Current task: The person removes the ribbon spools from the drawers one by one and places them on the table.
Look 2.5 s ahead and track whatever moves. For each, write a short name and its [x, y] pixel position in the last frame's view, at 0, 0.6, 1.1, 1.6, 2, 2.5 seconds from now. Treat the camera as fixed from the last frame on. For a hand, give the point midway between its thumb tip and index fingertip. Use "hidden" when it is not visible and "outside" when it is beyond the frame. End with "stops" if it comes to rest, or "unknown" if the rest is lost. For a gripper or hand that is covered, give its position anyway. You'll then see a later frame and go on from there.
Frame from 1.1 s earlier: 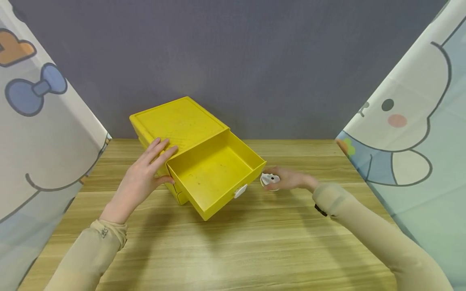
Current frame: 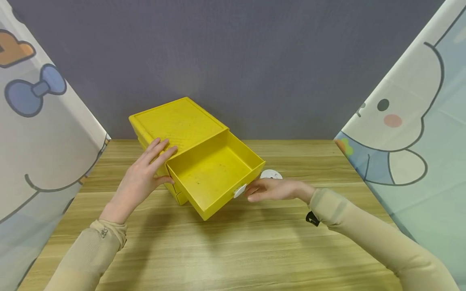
right hand: [247, 199] [241, 198] [239, 195] [238, 196] [237, 194] [233, 189]

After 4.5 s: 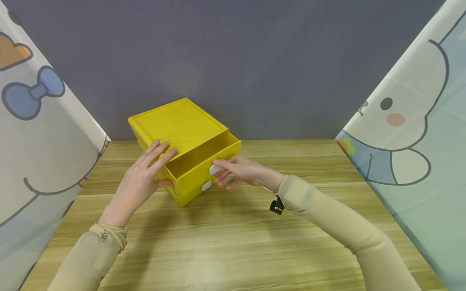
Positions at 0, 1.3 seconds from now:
right hand: [211, 171] [205, 165]

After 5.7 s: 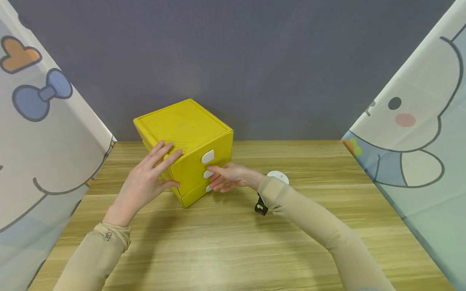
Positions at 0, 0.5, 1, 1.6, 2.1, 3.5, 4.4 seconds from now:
yellow plastic drawer with white handle: [202, 175] [202, 174] [202, 175] [204, 177] [208, 179] [213, 182] [214, 184]
right hand: [206, 177] [205, 176] [205, 176] [207, 179] [212, 184] [222, 194] [226, 198]

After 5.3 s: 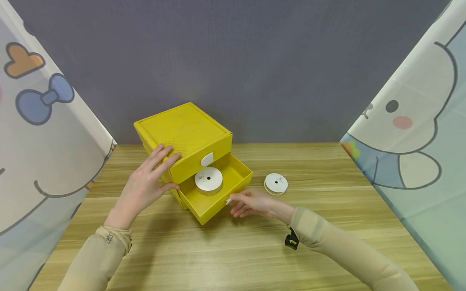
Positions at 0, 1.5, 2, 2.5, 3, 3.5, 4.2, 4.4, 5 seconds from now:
yellow plastic drawer with white handle: [215, 188] [219, 191] [220, 194] stops
white spool of gold ribbon: [209, 179] [214, 186] [216, 189] [218, 191] stops
right hand: [229, 204] [236, 213] [238, 218] [240, 220] [241, 222] [243, 221] [255, 212] [257, 209] [253, 200]

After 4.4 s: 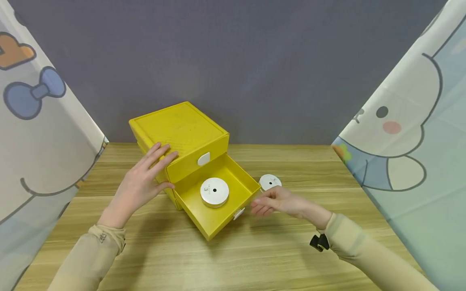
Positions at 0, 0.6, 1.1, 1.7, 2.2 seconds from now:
right hand: [253, 209] [250, 200] [244, 189] [231, 180] [217, 179]

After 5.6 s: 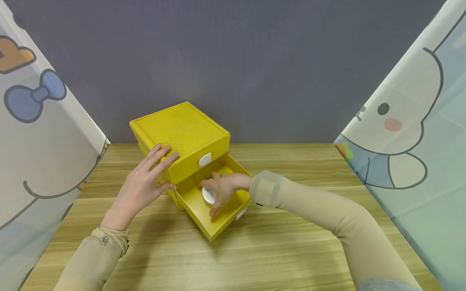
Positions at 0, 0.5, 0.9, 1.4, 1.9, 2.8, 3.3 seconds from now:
white spool of gold ribbon: [216, 192] [216, 192] [216, 192] [216, 192] [215, 192] [219, 185] [224, 182]
right hand: [200, 204] [203, 206] [205, 204] [205, 204] [205, 201] [211, 190] [214, 186]

